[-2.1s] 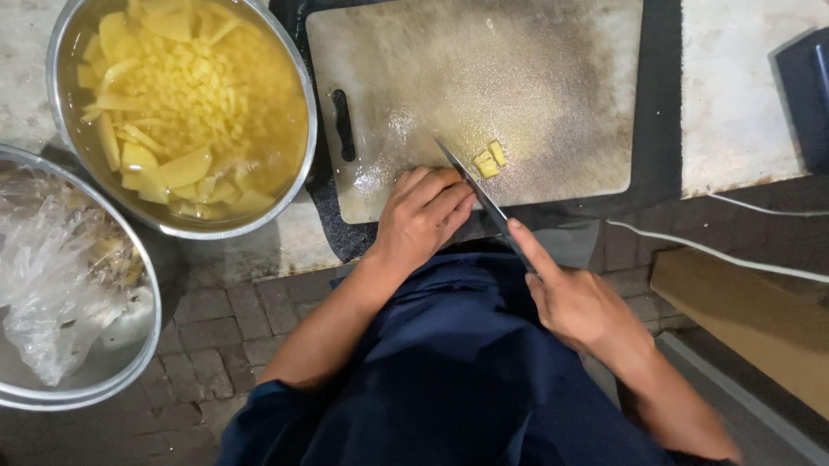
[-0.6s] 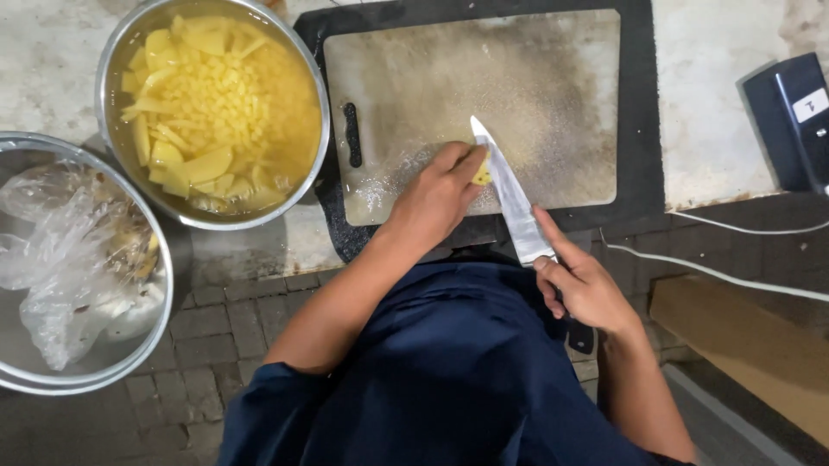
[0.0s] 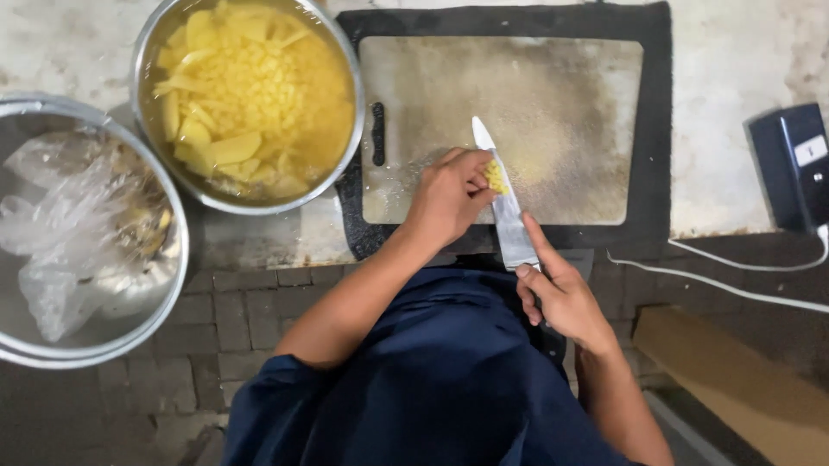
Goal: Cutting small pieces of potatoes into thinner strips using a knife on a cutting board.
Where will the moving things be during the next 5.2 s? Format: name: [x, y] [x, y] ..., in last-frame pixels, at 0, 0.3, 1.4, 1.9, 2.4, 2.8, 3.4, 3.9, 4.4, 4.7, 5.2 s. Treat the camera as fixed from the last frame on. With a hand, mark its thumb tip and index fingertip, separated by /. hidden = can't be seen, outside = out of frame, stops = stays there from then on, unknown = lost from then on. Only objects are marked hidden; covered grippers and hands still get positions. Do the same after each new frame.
chef's knife with black handle: [514, 236] [503, 232] [528, 216] [525, 231] [516, 220] [544, 202] [525, 237] [513, 228] [516, 236] [511, 236] [552, 246]
yellow potato piece: hidden hidden hidden hidden [219, 124] [450, 160] [483, 191] [481, 194] [483, 190] [486, 185] [485, 193]
left hand: [495, 194]/[490, 156] [475, 188]/[470, 153] [284, 105]/[285, 89] [288, 119]/[281, 111] [247, 106]/[241, 98] [446, 163]/[443, 160] [483, 206]/[484, 197] [485, 201]/[485, 197] [485, 204]/[483, 200] [485, 200]/[481, 198] [476, 197]/[489, 170]
right hand: [525, 270]/[521, 219] [514, 271]/[510, 216] [547, 287]/[552, 199] [533, 288]/[545, 217] [524, 280]/[539, 211] [545, 272]/[562, 209] [539, 303]/[540, 249] [539, 293]/[524, 237] [547, 298]/[534, 236] [536, 293]/[519, 238] [565, 287]/[561, 229]

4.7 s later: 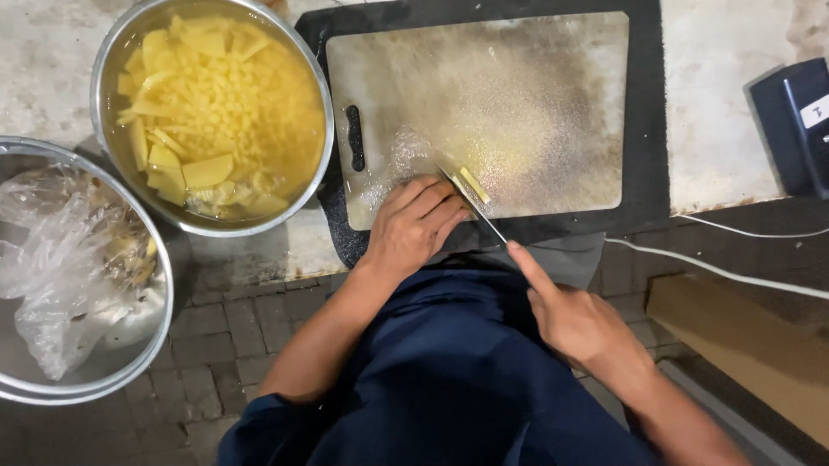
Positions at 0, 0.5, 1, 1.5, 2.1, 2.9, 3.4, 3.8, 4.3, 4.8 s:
chef's knife with black handle: [500, 237] [544, 243] [512, 247] [509, 242] [508, 237] [498, 240] [496, 237] [481, 234] [480, 243] [533, 245]
left hand: [467, 205]/[464, 203] [459, 201]/[470, 173] [475, 209]/[463, 186] [474, 212]/[464, 183] [465, 210]/[459, 189] [455, 210]/[451, 195] [450, 211]/[445, 194] [449, 210]/[446, 198] [443, 209]/[440, 201] [445, 205]/[444, 180]
right hand: [530, 295]/[509, 238] [561, 285]/[552, 225] [536, 318]/[532, 255] [531, 310]/[525, 246] [537, 302]/[523, 233] [524, 307]/[510, 244] [526, 297]/[510, 233] [508, 281]/[490, 221] [510, 298]/[489, 237] [544, 285]/[538, 224]

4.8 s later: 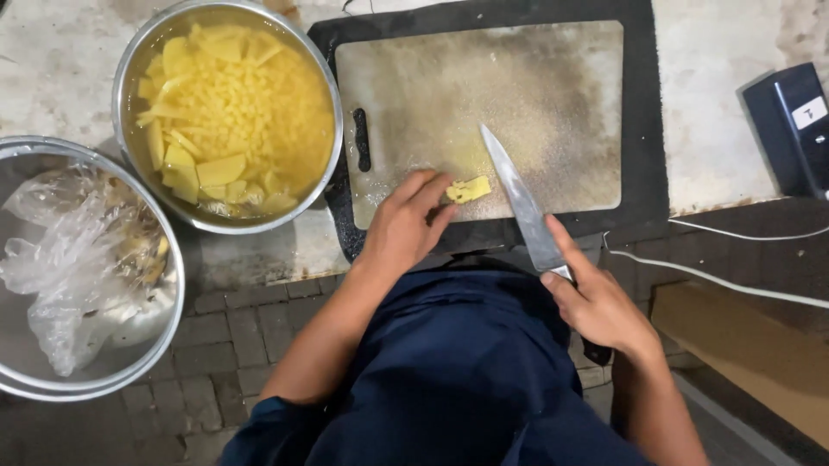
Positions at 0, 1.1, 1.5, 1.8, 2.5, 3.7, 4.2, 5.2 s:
chef's knife with black handle: [540, 241] [482, 229] [381, 227] [543, 210] [528, 228] [507, 234] [508, 229] [555, 255]
yellow potato piece: [468, 190] [455, 175] hidden hidden hidden hidden hidden hidden
left hand: [453, 201]/[452, 177] [460, 192]/[439, 154] [248, 111]/[207, 84] [207, 67]/[210, 87] [159, 87]/[157, 91] [464, 197]/[470, 191] [458, 200]/[464, 197] [475, 195]/[484, 178]
right hand: [551, 280]/[544, 220] [493, 273]/[489, 212] [414, 276]/[386, 202] [541, 264]/[556, 191] [536, 272]/[542, 210] [529, 298]/[519, 242] [531, 293]/[520, 232] [560, 298]/[561, 235]

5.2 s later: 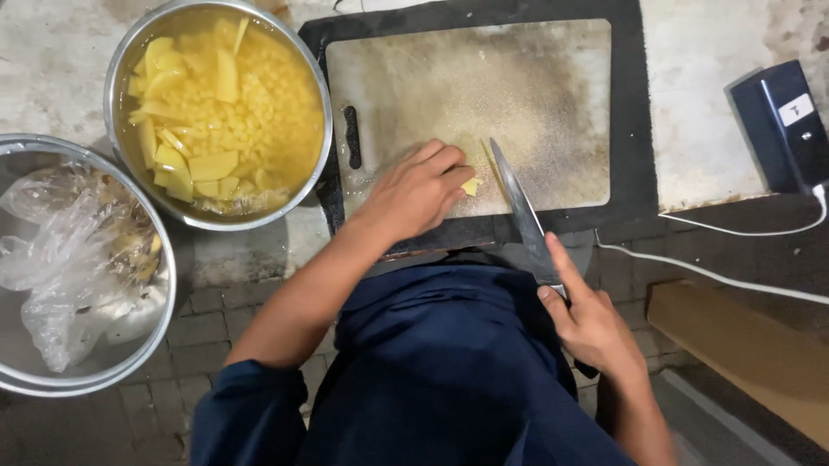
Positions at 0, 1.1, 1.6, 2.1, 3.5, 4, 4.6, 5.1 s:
chef's knife with black handle: [540, 252] [499, 219] [502, 230] [499, 231] [502, 247] [468, 228] [527, 240] [544, 249]
yellow potato piece: [468, 185] [461, 185] [465, 183] [464, 180] [468, 182] [431, 162] hidden hidden
left hand: [462, 194]/[471, 177] [467, 195]/[467, 185] [463, 194]/[461, 184] [454, 196]/[452, 187] [460, 201]/[474, 166] [433, 175]/[420, 141] [280, 128]/[294, 136] [435, 181]/[445, 170]
right hand: [545, 295]/[547, 233] [531, 279]/[513, 222] [532, 293]/[513, 235] [530, 295]/[513, 237] [512, 281]/[507, 228] [481, 270]/[472, 208] [536, 283]/[535, 213] [553, 293]/[553, 232]

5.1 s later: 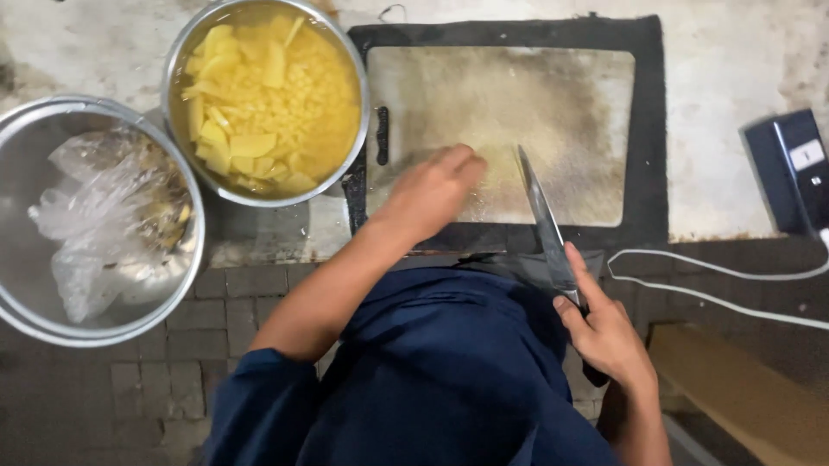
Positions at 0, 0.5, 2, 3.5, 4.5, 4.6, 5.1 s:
chef's knife with black handle: [557, 259] [546, 242] [546, 254] [539, 230] [561, 254] [564, 252] [542, 233]
yellow potato piece: [275, 65] hidden [486, 175] [501, 164] [502, 167] [507, 170] [507, 178]
left hand: [458, 183]/[469, 174] [260, 72]/[266, 71] [477, 190]/[480, 174] [497, 170]/[498, 175] [517, 175]/[507, 146] [515, 177]/[514, 154] [502, 194]/[502, 179]
right hand: [562, 301]/[567, 244] [549, 283]/[557, 223] [550, 299]/[556, 243] [544, 269]/[541, 208] [562, 294]/[576, 237] [563, 295]/[576, 238] [549, 302]/[546, 243]

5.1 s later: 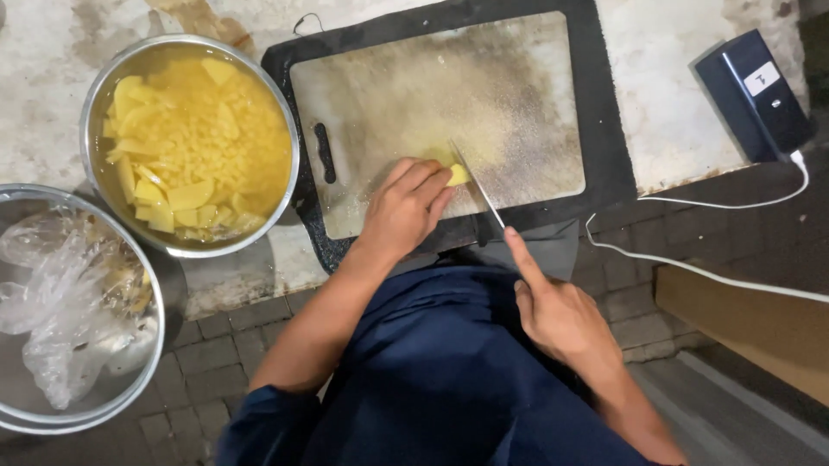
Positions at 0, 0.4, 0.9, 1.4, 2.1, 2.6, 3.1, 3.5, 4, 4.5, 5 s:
chef's knife with black handle: [501, 224] [497, 222] [503, 223] [481, 219] [473, 215] [473, 221] [474, 220] [457, 219] [470, 231] [489, 213] [490, 226]
left hand: [454, 191]/[451, 176] [454, 186]/[456, 178] [455, 191]/[457, 183] [453, 195]/[452, 190] [445, 196]/[446, 192] [439, 198]/[441, 193] [435, 205]/[435, 197] [433, 199]/[437, 202] [432, 201]/[436, 201] [432, 200]/[432, 191] [438, 200]/[444, 163]
right hand: [521, 293]/[508, 233] [521, 286]/[510, 222] [519, 271]/[502, 205] [513, 283]/[492, 221] [504, 268]/[480, 211] [508, 279]/[485, 219] [502, 272]/[478, 211] [488, 266]/[465, 204] [501, 284]/[480, 222] [507, 274]/[491, 211] [506, 256]/[493, 205]

